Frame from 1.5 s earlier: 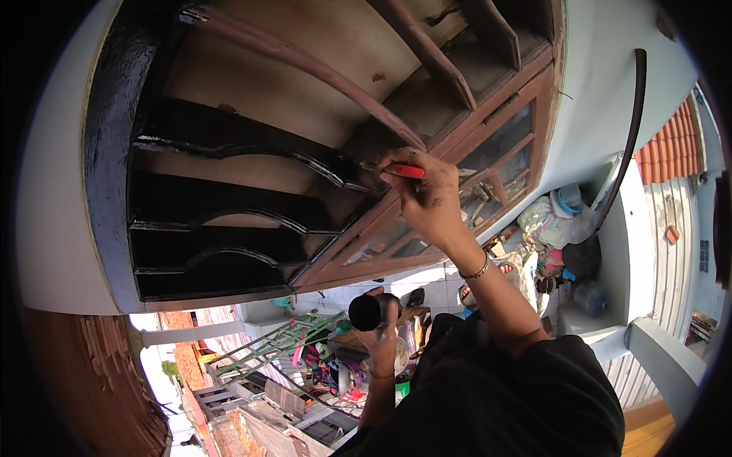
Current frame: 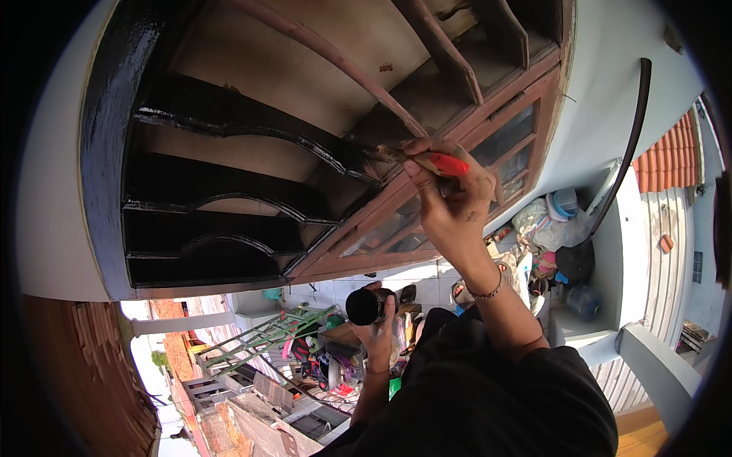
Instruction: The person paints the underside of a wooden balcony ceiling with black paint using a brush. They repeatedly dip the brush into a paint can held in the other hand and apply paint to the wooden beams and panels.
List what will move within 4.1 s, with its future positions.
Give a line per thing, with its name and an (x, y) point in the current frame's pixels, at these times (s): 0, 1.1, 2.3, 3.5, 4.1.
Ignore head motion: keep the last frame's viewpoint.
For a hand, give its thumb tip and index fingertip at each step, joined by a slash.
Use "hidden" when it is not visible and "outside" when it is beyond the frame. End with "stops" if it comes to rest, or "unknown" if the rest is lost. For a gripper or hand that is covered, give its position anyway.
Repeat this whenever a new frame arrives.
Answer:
paintbrush with red-tipped handle: (409, 158) (391, 146) (400, 172) (418, 169) (389, 165)
right hand: (400, 162)/(402, 151) (389, 145)/(395, 135) (405, 167)/(409, 158) (418, 162)/(426, 156) (393, 160)/(403, 158)

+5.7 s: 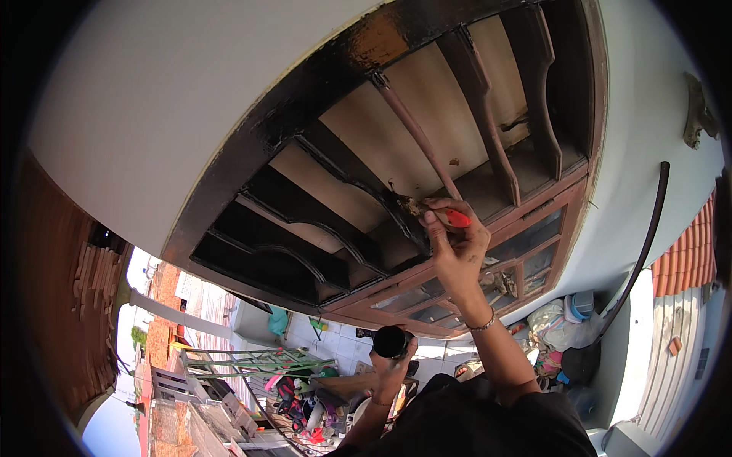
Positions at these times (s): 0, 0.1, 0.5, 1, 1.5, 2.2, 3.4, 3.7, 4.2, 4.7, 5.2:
paintbrush with red-tipped handle: (424, 209) (426, 212) (404, 187) (420, 186) (436, 223) (574, 329) (542, 345) (491, 366) (488, 373) (470, 390) (508, 404)
small black paint can: (391, 343) (393, 340) (394, 336) (395, 334) (416, 342) (457, 366) (461, 361) (473, 340) (462, 330) (487, 337) (501, 345)
left hand: (417, 338)/(407, 328) (418, 337)/(408, 327) (417, 333)/(406, 322) (420, 329)/(408, 319) (438, 338)/(426, 332) (473, 368)/(462, 353) (470, 372)/(468, 352) (479, 351)/(472, 324) (475, 346)/(468, 322) (485, 354)/(488, 331) (503, 360)/(507, 334)
right hand: (437, 210)/(440, 203) (434, 210)/(437, 203) (413, 189)/(419, 178) (438, 207)/(451, 192) (449, 232)/(456, 223) (582, 340)/(575, 338) (548, 374)/(546, 368) (499, 388)/(504, 380) (481, 408)/(483, 403) (452, 438)/(453, 424) (506, 441)/(513, 433)

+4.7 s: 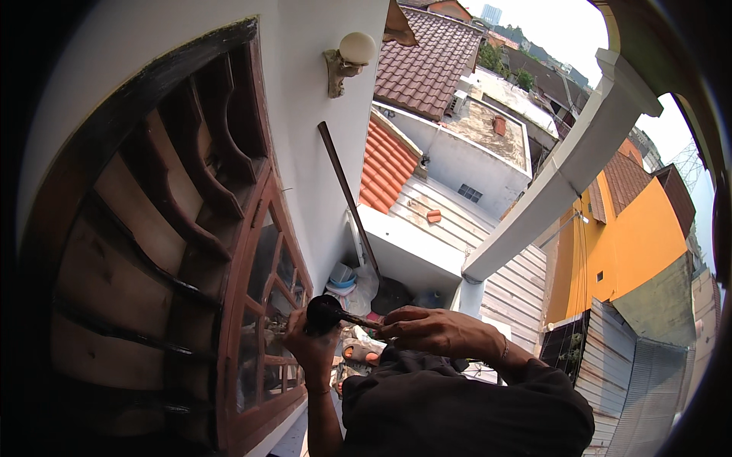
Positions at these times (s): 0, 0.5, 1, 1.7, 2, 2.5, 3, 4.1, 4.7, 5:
paintbrush with red-tipped handle: (366, 323) (389, 283) (409, 271) (390, 281) (403, 271) (392, 300) (384, 231) (308, 302) (291, 352) (290, 347)
small black paint can: (323, 314) (336, 305) (338, 303) (338, 316) (337, 319) (333, 323) (308, 335) (297, 336) (294, 357) (291, 356)
left hand: (338, 323)/(318, 309) (350, 309)/(329, 295) (353, 310)/(331, 288) (351, 312)/(330, 296) (348, 312)/(324, 299) (352, 322)/(323, 307) (331, 327)/(317, 324) (316, 335)/(280, 335) (307, 350)/(277, 360) (308, 350)/(275, 359)
right hand: (413, 348)/(397, 342) (424, 285)/(417, 282) (437, 256)/(435, 262) (411, 254)/(414, 262) (420, 247)/(422, 256) (417, 295)/(412, 293) (409, 228)/(403, 233) (319, 286)/(309, 284) (294, 356)/(286, 354) (291, 354)/(283, 347)

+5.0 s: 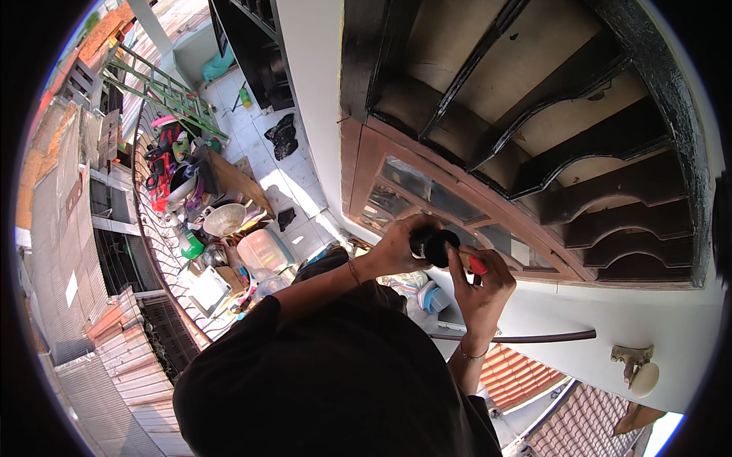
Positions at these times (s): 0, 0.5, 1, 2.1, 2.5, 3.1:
paintbrush with red-tipped handle: (461, 257) (474, 260) (506, 275) (511, 288) (505, 296) (512, 307)
small black paint can: (435, 246) (442, 248) (455, 247) (471, 249) (464, 244) (455, 241)
left hand: (433, 265)/(439, 229) (436, 267)/(448, 231) (445, 263)/(460, 231) (465, 271)/(472, 234) (461, 267)/(471, 233) (459, 266)/(466, 229)
right hand: (452, 255)/(464, 251) (468, 253)/(478, 254) (517, 276)/(517, 280) (504, 292)/(515, 292) (494, 309)/(509, 305) (492, 325)/(519, 316)

